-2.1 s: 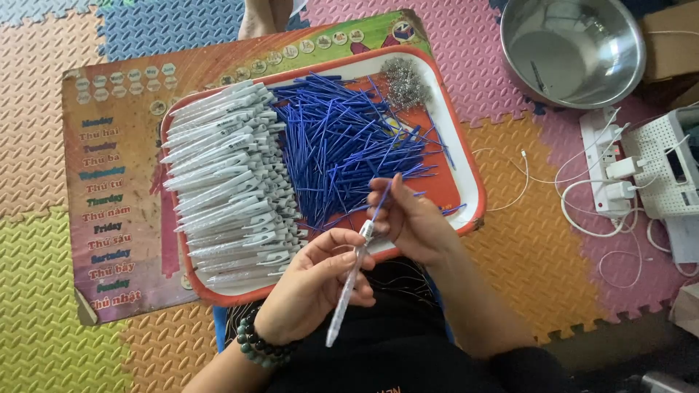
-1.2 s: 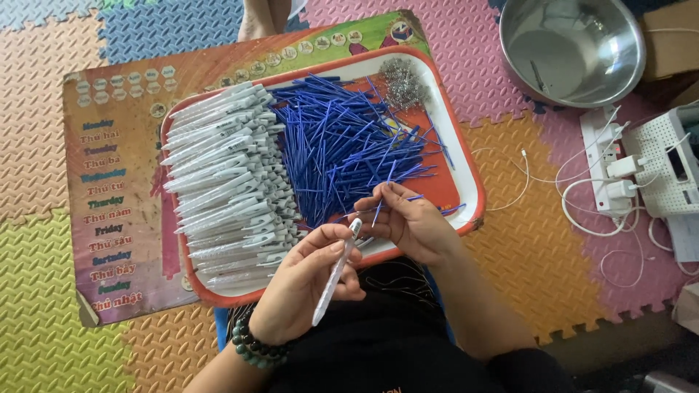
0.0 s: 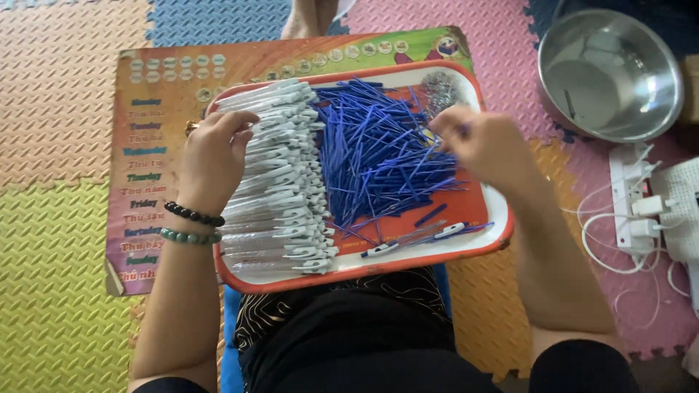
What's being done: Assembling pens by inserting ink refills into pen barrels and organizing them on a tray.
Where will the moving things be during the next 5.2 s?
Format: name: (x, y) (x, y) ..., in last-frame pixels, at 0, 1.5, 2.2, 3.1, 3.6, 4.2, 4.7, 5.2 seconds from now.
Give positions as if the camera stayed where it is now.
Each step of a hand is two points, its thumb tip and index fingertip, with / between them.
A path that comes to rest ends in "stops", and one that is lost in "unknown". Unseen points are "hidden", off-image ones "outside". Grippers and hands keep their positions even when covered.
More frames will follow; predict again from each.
clear pen barrel with white clip: (406, 238) (380, 242) (378, 247) (383, 243) (379, 240) (384, 242) (381, 241) (382, 256)
thin blue ink refill: hidden (451, 209) (428, 210) (437, 250) (429, 265) (441, 237) (424, 273) (441, 194)
left hand: (250, 131)/(257, 117) (374, 225)/(378, 199) (380, 229)/(385, 205) (393, 242)/(389, 197) (382, 242)/(375, 198) (387, 238)/(385, 197) (383, 243)/(375, 201) (388, 256)/(393, 224)
right hand: (441, 127)/(438, 130) (466, 184)/(437, 204) (390, 231)/(392, 223) (386, 234)/(395, 234) (382, 239)/(386, 235) (390, 229)/(400, 229) (387, 237)/(385, 239) (400, 203)/(395, 205)

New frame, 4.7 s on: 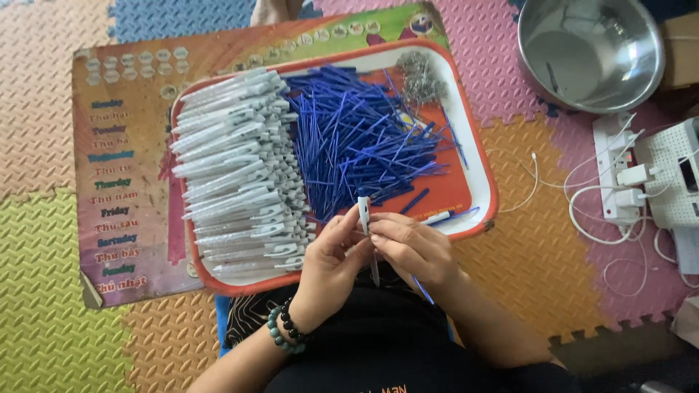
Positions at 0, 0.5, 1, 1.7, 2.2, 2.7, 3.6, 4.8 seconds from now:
clear pen barrel with white clip: (369, 240) (371, 255) (366, 257) (365, 254) (367, 257) (368, 259) (366, 261) (371, 276)
thin blue ink refill: (410, 272) (423, 188) (419, 182) (422, 181) (425, 183) (432, 171) (450, 148) hidden
blue ink refill with plunger: hidden hidden hidden (368, 240) (370, 234) (376, 222) (393, 185) (380, 218)
left hand: (370, 243)/(357, 200) (375, 256)/(378, 222) (370, 256)/(378, 224) (368, 255)/(375, 222) (368, 255)/(376, 222) (370, 259)/(378, 224) (372, 262)/(375, 223) (374, 260)/(379, 209)
right hand: (369, 238)/(368, 240) (382, 201)/(378, 203) (382, 195)/(377, 196) (379, 194)/(376, 194) (382, 197)/(376, 192) (382, 187)/(385, 188) (398, 161)/(406, 168) (387, 206)/(363, 215)

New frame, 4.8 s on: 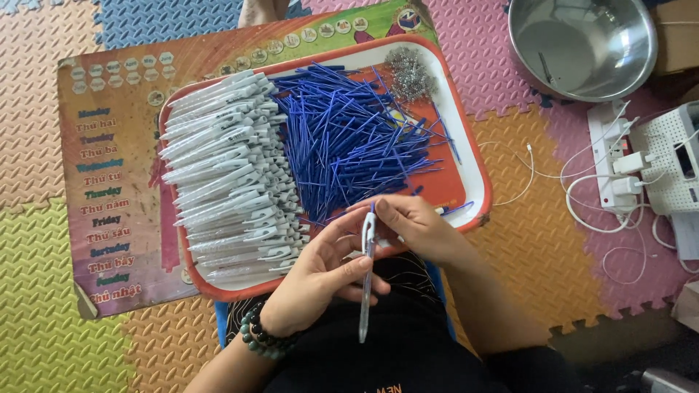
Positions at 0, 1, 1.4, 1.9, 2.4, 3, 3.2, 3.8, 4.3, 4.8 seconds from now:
clear pen barrel with white clip: (366, 277) (344, 290) (360, 304) (314, 226) hidden hidden hidden hidden hidden hidden
thin blue ink refill: hidden (458, 114) (449, 39) (477, 58) (456, 124) (453, 150) (451, 160) (448, 191) (405, 211) (411, 219)
blue ink refill with plunger: (372, 218) (433, 124) (432, 60) (457, 78) hidden hidden hidden hidden hidden hidden
clear pen barrel with white clip: (406, 227) (406, 227) (406, 227) (406, 227) (406, 227) (395, 226) (379, 231) (364, 233) stops
left hand: (368, 262)/(371, 209) (349, 260)/(356, 243) (367, 280)/(374, 259) (320, 249)/(308, 198) (221, 160)/(227, 141) (241, 171)/(240, 145) (337, 223)/(346, 201) (367, 242)/(360, 201) stops
right hand: (379, 206)/(356, 216) (450, 114)/(445, 113) (428, 54)/(434, 51) (454, 72)/(460, 69) (443, 140)/(443, 125) (415, 223)/(420, 215) (406, 213)/(404, 205) (456, 190)/(413, 202) (373, 227)/(384, 217) (364, 221)/(383, 215)

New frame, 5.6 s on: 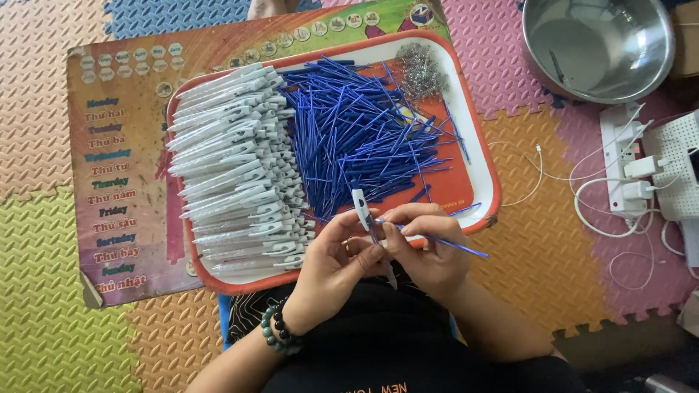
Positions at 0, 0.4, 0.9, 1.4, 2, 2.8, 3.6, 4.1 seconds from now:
thin blue ink refill: (435, 239) (425, 250) (420, 274) (420, 269) (444, 168) hidden hidden hidden
clear pen barrel with white clip: (375, 238) (375, 236) (373, 234) (372, 237) (352, 233) (379, 259) (379, 272) (373, 275)
blue ink refill with plunger: hidden hidden hidden (367, 224) (347, 221) (384, 237) (406, 192) (383, 222)
left hand: (379, 255)/(376, 215) (380, 255)/(373, 216) (381, 251)/(370, 221) (382, 256)/(374, 224) (351, 242)/(345, 198) (375, 274)/(389, 230) (376, 282)/(390, 240) (370, 282)/(378, 219)
right hand: (385, 236)/(413, 226) (378, 240)/(401, 234) (373, 241)/(386, 246) (374, 252)/(390, 249) (428, 189)/(441, 130) (391, 212)/(390, 208) (429, 153)/(409, 154) (403, 151)/(412, 124)

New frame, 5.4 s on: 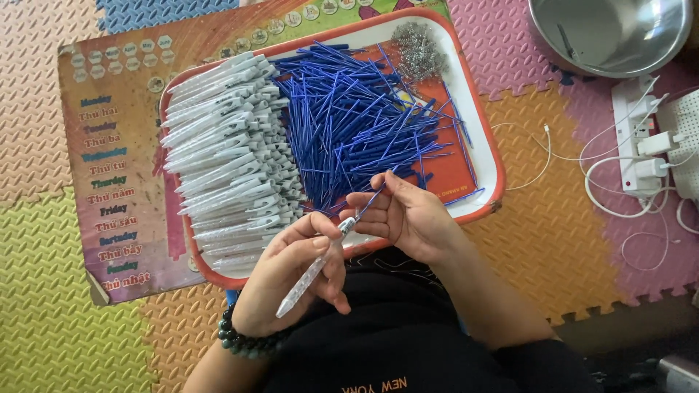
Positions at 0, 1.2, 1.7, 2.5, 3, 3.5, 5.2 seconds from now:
blue ink refill with plunger: (366, 206) (430, 140) hidden hidden hidden hidden hidden
left hand: (320, 236)/(336, 233) (227, 180)/(230, 160) (234, 187)/(228, 159) (285, 233)/(288, 222) (280, 237)/(283, 226) (273, 233)/(276, 222) unknown
right hand: (396, 171)/(378, 187) (451, 118)/(426, 131) (461, 151)/(452, 149) (427, 145)/(428, 137) (400, 145)/(400, 136) (454, 81)/(454, 60) (613, 45)/(611, 48)

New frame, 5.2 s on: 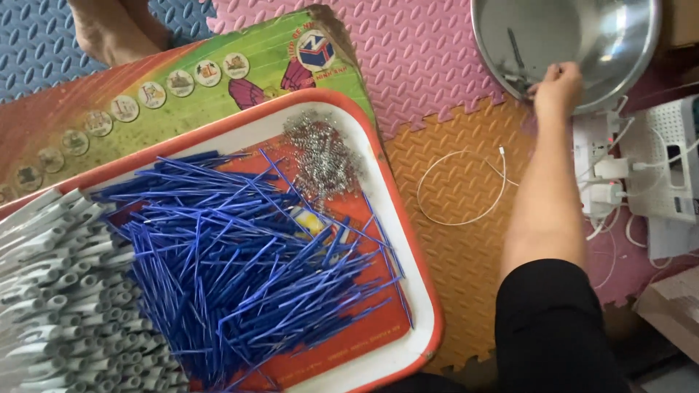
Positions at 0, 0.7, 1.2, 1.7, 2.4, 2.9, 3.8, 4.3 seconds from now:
clear pen with white clip and blue refill: (516, 50) (527, 55) (533, 27) outside outside outside outside outside
clear pen with white clip and blue refill: (520, 81) (526, 72) (455, 175) outside outside outside hidden hidden
thin blue ink refill: hidden hidden hidden (386, 276) (386, 276) (354, 315) outside outside
right hand: (553, 66)/(551, 68) (530, 82)/(536, 63) (531, 56)/(536, 55) outside outside (350, 333)/(361, 336) outside outside

